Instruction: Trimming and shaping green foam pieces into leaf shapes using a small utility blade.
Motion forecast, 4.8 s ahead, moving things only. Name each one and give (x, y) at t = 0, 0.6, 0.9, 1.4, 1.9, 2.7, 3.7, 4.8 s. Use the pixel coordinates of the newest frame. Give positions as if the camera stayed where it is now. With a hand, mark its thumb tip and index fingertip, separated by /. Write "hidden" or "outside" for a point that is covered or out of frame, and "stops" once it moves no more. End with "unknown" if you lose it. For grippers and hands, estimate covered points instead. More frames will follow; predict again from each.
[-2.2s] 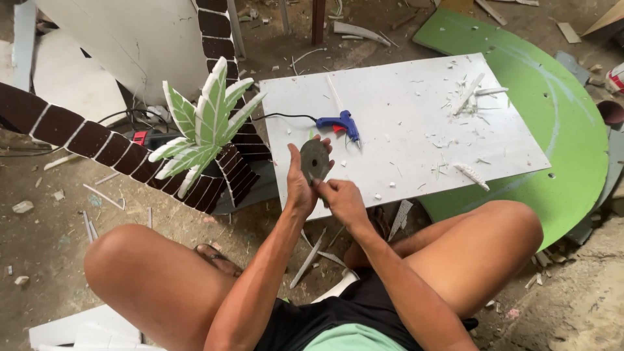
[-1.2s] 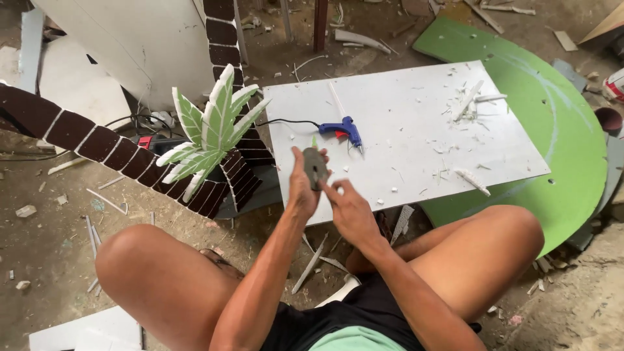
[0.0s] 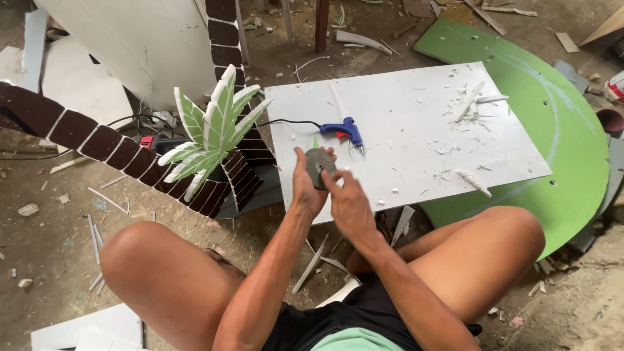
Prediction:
dark gray grinding disc: (320, 168) (313, 169) (347, 184) (368, 178) (376, 176) stops
green-handled utility knife: hidden (332, 186) (376, 199) (401, 172) (386, 177) (347, 173) (329, 117) (321, 123)
long green foam leaf: (315, 142) (315, 142) (315, 142) (309, 175) (305, 178) (322, 166) (313, 153) (315, 152)
left hand: (291, 147)/(321, 147) (282, 147)/(310, 150) (331, 160)/(349, 179) (315, 179)/(296, 172) (309, 184)/(299, 174) (328, 168)/(321, 155) (310, 147)/(308, 141) (312, 146)/(309, 138)
right hand: (335, 185)/(320, 173) (341, 198)/(327, 187) (359, 176)/(363, 176) (384, 170)/(393, 165) (378, 177)/(380, 162) (324, 165)/(332, 160) (336, 131)/(334, 114) (326, 132)/(320, 118)

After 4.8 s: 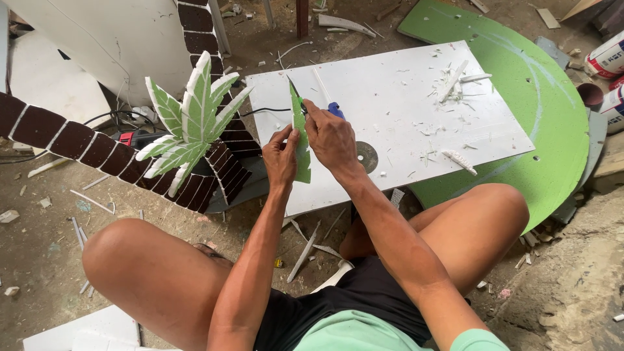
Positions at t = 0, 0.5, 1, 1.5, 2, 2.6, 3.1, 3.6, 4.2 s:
green-handled utility knife: (304, 106) (305, 117) (312, 142) (315, 165) (343, 197) (371, 94) (338, 110) (313, 120) (311, 124)
long green foam leaf: (300, 137) (300, 136) (302, 130) (297, 125) (287, 122) (341, 123) (311, 147) (308, 137) (309, 140)
left hand: (297, 131)/(294, 123) (297, 131)/(294, 122) (298, 126)/(296, 120) (294, 121)/(289, 115) (281, 117)/(278, 116) (356, 165)/(350, 172) (298, 125)/(298, 120) (294, 122)/(292, 119) (293, 122)/(291, 119)
right hand: (310, 115)/(304, 101) (312, 126)/(306, 112) (319, 152)/(313, 137) (322, 178)/(316, 163) (350, 208)/(345, 196) (360, 104)/(368, 103) (344, 123)/(336, 128) (319, 131)/(315, 117) (318, 133)/(313, 121)

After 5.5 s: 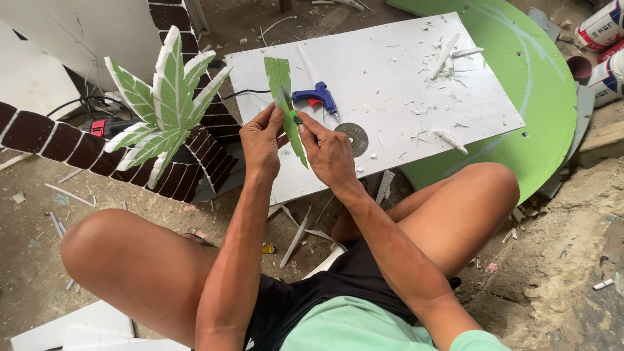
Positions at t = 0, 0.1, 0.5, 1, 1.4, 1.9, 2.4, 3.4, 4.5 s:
green-handled utility knife: (295, 117) (296, 118) (295, 130) (298, 125) (296, 131) (298, 145) (299, 160) (321, 109) (317, 104)
long green foam leaf: (286, 107) (285, 107) (280, 105) (280, 95) (278, 89) (272, 87) (263, 86) (276, 82) (302, 91)
left hand: (279, 110)/(276, 103) (279, 109)/(276, 102) (273, 107)/(270, 102) (270, 107)/(272, 104) (274, 107)/(275, 102) (269, 106)/(268, 102) (261, 104)/(261, 100) (283, 111)/(277, 101) (308, 126)/(297, 113)
right hand: (303, 127)/(297, 113) (304, 128)/(298, 114) (301, 138)/(294, 125) (307, 136)/(301, 120) (305, 139)/(298, 124) (310, 154)/(301, 141) (310, 170)/(300, 157) (295, 127)/(316, 106) (296, 114)/(303, 109)

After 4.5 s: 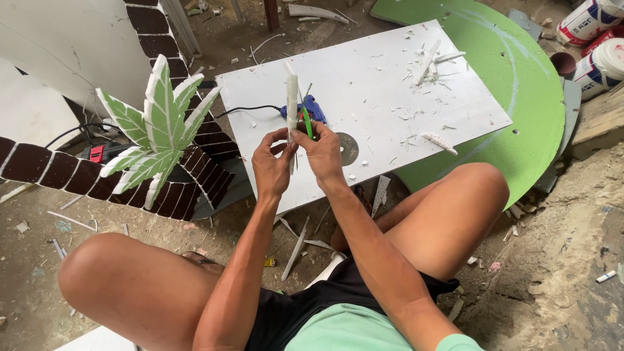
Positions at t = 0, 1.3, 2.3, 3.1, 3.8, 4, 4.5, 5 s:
green-handled utility knife: (307, 121) (350, 131) (273, 118) (268, 112) (266, 119) (286, 112) (279, 125) (276, 119)
long green foam leaf: (292, 109) (299, 111) (269, 128) (266, 117) (262, 115) (268, 129) stops
left hand: (300, 142)/(288, 130) (265, 127)/(255, 125) (276, 127)/(268, 117) (272, 124)/(262, 115) (268, 122)/(258, 113) (265, 125)/(258, 116) (270, 123)/(262, 118) (267, 123)/(262, 120)
right hand: (287, 132)/(294, 126) (326, 133)/(328, 134) (276, 129)/(273, 112) (277, 126)/(271, 102) (276, 142)/(270, 117) (292, 130)/(290, 106) (285, 136)/(279, 119) (282, 128)/(276, 111)

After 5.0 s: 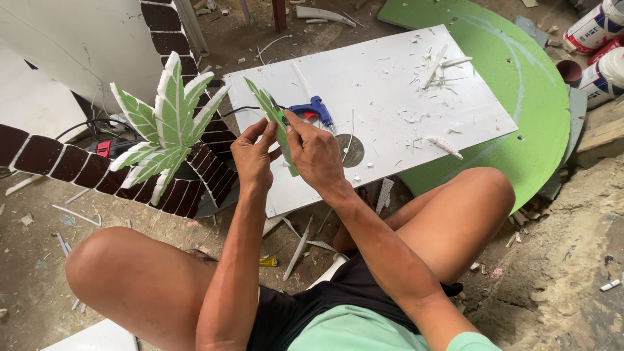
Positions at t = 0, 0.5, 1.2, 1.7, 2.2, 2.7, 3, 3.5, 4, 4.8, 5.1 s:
green-handled utility knife: (284, 117) (282, 128) (277, 122) (278, 128) (284, 138) (296, 121) (296, 129) (289, 136) (308, 137) (299, 133) (295, 132)
long green foam leaf: (278, 128) (275, 124) (269, 116) (270, 117) (269, 120) (281, 128) (281, 127) (278, 126) (282, 133) (280, 118) (278, 118)
right hand: (289, 126)/(283, 109) (291, 138)/(283, 123) (286, 137)/(277, 116) (289, 146)/(280, 123) (294, 155)/(284, 134) (300, 132)/(297, 117) (300, 137)/(296, 123) (296, 145)/(290, 134) (297, 149)/(314, 129) (303, 141)/(301, 127) (301, 141)/(298, 129)

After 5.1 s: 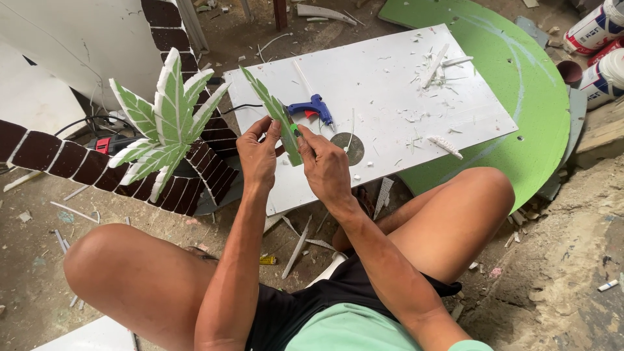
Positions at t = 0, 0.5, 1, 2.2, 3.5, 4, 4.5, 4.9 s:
green-handled utility knife: (294, 130) (303, 147) (285, 124) (302, 140) (295, 149) (292, 130) (285, 130) (289, 144)
long green foam leaf: (277, 115) (269, 114) (267, 107) (265, 112) (259, 110) stops
left hand: (276, 120)/(274, 113) (269, 118)/(265, 113) (273, 117)/(268, 112) (264, 117)/(263, 114) (268, 120)/(259, 114) stops
right hand: (301, 138)/(297, 126) (310, 158)/(308, 144) (293, 141)/(287, 119) (307, 148)/(305, 132) (302, 162)/(298, 147) (301, 147)/(295, 126) (295, 151)/(286, 127) (301, 164)/(290, 144)

